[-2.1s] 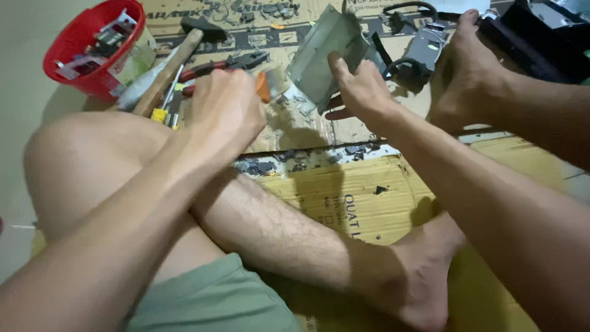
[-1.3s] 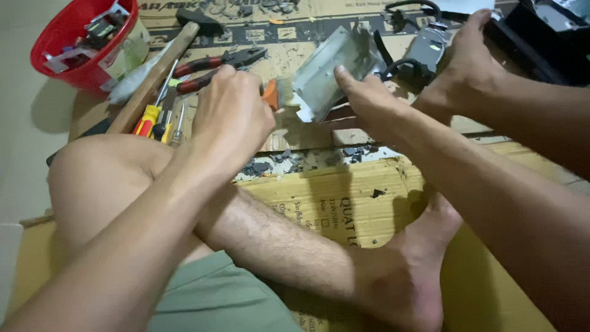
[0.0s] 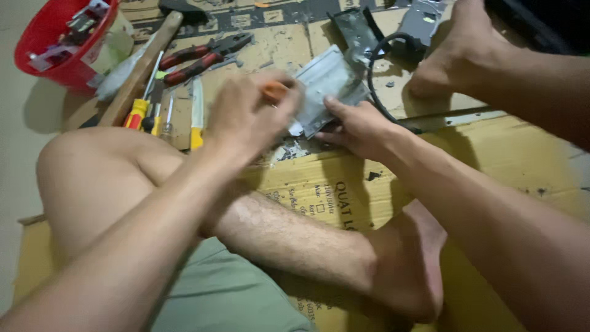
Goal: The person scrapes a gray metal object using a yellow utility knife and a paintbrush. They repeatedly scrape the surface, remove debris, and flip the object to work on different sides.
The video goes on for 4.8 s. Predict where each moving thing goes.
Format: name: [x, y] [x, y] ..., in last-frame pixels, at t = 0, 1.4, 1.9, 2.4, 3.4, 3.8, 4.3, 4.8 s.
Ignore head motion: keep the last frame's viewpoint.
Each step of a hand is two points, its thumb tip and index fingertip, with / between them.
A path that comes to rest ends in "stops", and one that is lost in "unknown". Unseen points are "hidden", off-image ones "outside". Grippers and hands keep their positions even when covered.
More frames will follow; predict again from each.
gray metal plate: [324, 88] [297, 92] [297, 117] [298, 129] [293, 122] stops
orange-handled paintbrush: [277, 94] [197, 104] [212, 93] stops
yellow-handled knife: [196, 122] hidden [202, 119] [248, 98] [257, 105] [259, 107] [284, 100] [201, 117]
left hand: [302, 93]/[304, 96] [231, 132]/[190, 114] [220, 127]/[192, 118] [249, 124]/[240, 124] [252, 130]/[248, 133] [242, 122]/[248, 127] [264, 107]/[277, 113] [263, 102]/[271, 110]
right hand: [323, 90]/[331, 105] [295, 100]/[299, 101] [289, 112]/[311, 92] [296, 112]/[306, 115] [297, 110]/[308, 122] [300, 110]/[308, 120] [299, 113]/[307, 121] [297, 114]/[306, 123]

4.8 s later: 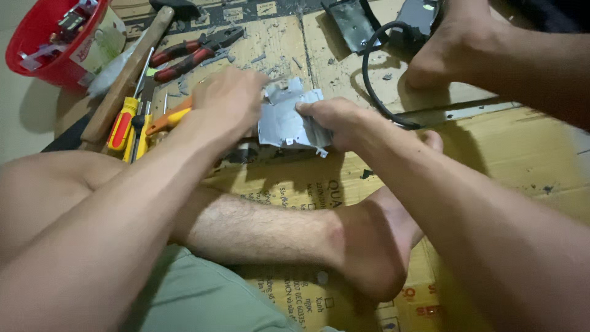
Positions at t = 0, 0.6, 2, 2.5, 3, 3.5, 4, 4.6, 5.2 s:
gray metal plate: [290, 120] [291, 104] [296, 109] [283, 84] [296, 95] [295, 98] [283, 101] [285, 103] [294, 105]
orange-handled paintbrush: [183, 109] [183, 109] [183, 109] [183, 109] [183, 109] [183, 109] [183, 109] [187, 106] [200, 93]
yellow-handled knife: [184, 113] [211, 99] [208, 97] [190, 102] [195, 105] [171, 92] [175, 102] [154, 85] [144, 94]
left hand: [253, 98]/[263, 106] [206, 107]/[199, 100] [200, 106]/[199, 112] [187, 113]/[189, 105] [192, 113]/[189, 103] [168, 95]/[170, 91] [173, 106]/[174, 105] [182, 110]/[183, 95] [200, 110]/[192, 107]
right hand: [290, 109]/[301, 118] [273, 97]/[305, 103] [289, 107]/[305, 98] [295, 80]/[295, 83] [292, 94]/[302, 105] [297, 104]/[297, 117] [270, 125]/[279, 152] [309, 125]/[277, 103] [309, 134]/[284, 108]

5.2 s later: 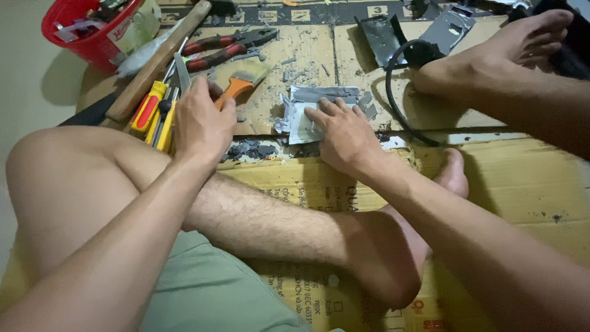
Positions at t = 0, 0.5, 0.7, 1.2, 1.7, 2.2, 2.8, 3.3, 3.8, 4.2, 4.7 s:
gray metal plate: [318, 111] [316, 111] [316, 111] [323, 112] [326, 97] [326, 88] [333, 95] [333, 87] [335, 87] [335, 83] [339, 83]
yellow-handled knife: [184, 79] [189, 106] [193, 108] [222, 96] stops
small clear-handled screwdriver: hidden hidden hidden [184, 73] [214, 101] [250, 112] [290, 128] [301, 110] [304, 104] [305, 91] [309, 84]
left hand: [229, 103]/[220, 100] [188, 129]/[172, 112] [192, 133]/[178, 126] [188, 92]/[181, 95] [228, 108]/[222, 116] [248, 127]/[251, 124] [279, 148]/[293, 137] [289, 152]/[293, 131] [293, 139]/[297, 119] [288, 121]/[296, 96] [289, 113]/[301, 96]
right hand: [328, 141]/[307, 112] [315, 143]/[305, 111] [325, 139]/[305, 109] [311, 124]/[317, 148] [312, 115]/[329, 139] [338, 97]/[355, 92] [326, 103]/[357, 97] [325, 97]/[349, 86] [325, 96]/[345, 83] [331, 91]/[345, 77] [329, 89]/[348, 81]

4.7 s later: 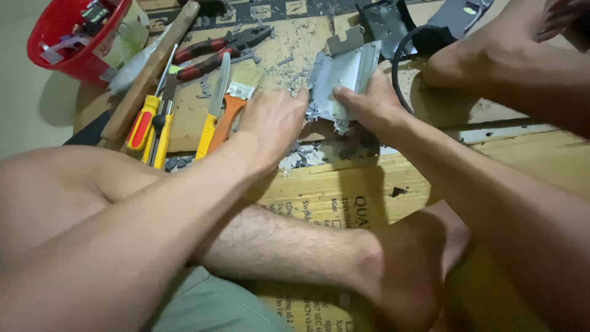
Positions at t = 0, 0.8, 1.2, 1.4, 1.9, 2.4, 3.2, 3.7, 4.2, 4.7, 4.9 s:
gray metal plate: [341, 81] [353, 77] [343, 81] [341, 86] [337, 83] [341, 84] [358, 79] [349, 79] [352, 82] stops
small clear-handled screwdriver: [308, 85] [305, 95] [302, 102] [301, 104] [301, 119] [314, 107] hidden hidden hidden hidden hidden
left hand: [288, 118]/[301, 99] [312, 82]/[313, 88] [303, 107]/[304, 112] [283, 124]/[296, 114] [283, 136]/[299, 125] [287, 126]/[306, 121] [348, 93]/[328, 72] [311, 109]/[313, 114] [329, 81]/[330, 103] [333, 101]/[327, 108] [322, 99]/[323, 105]
right hand: [331, 89]/[352, 77] [324, 85]/[350, 77] [337, 89]/[357, 81] [336, 92]/[361, 78] [336, 92]/[355, 80] [335, 91]/[351, 77] [336, 88]/[343, 82] [339, 90]/[359, 74] [333, 97]/[344, 89] [337, 95]/[356, 78] [339, 93]/[359, 74]

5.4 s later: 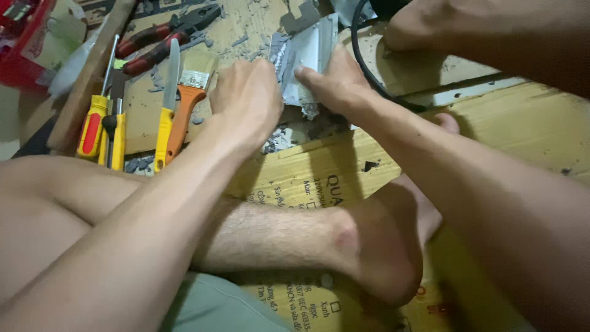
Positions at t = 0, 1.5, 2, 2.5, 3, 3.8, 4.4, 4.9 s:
gray metal plate: [304, 60] [310, 61] [297, 66] [300, 75] [286, 63] outside [269, 44] [282, 63]
small clear-handled screwdriver: hidden hidden [223, 37] [148, 10] [149, 14] [221, 16] [214, 57] hidden
left hand: [255, 92]/[259, 98] [277, 73]/[269, 77] [225, 59]/[233, 53] [145, 39]/[158, 16] [149, 57]/[145, 6] [219, 30]/[238, 45] [219, 69]/[224, 68] [263, 98]/[269, 96]
right hand: [297, 69]/[320, 61] [293, 73]/[322, 66] [301, 69]/[320, 66] [300, 82]/[326, 67] [297, 66]/[306, 55] outside/[285, 1] [261, 38]/[286, 32] [271, 74]/[288, 69]

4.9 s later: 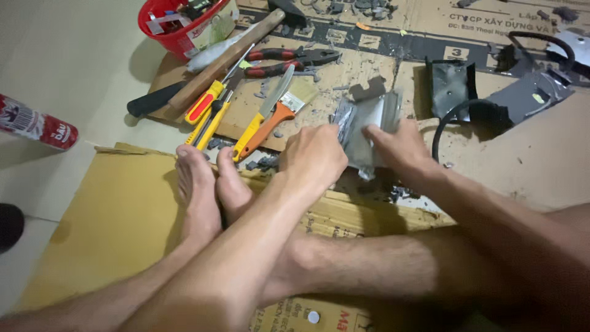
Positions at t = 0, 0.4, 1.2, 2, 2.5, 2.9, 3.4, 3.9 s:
gray metal plate: [367, 127] [375, 139] [372, 137] [370, 134] [373, 138] stops
small clear-handled screwdriver: hidden hidden [339, 124] hidden hidden [337, 139] hidden hidden
left hand: [339, 153]/[343, 149] [350, 158]/[353, 154] [339, 165]/[339, 145] [344, 141]/[345, 134] [345, 143]/[346, 138] [339, 156]/[344, 156] [348, 156]/[345, 156] [344, 164]/[344, 165]
right hand: [354, 134]/[370, 131] [353, 148]/[376, 152] [357, 139]/[384, 151] [360, 137]/[383, 151] [364, 141]/[386, 148] [365, 142]/[387, 155] stops

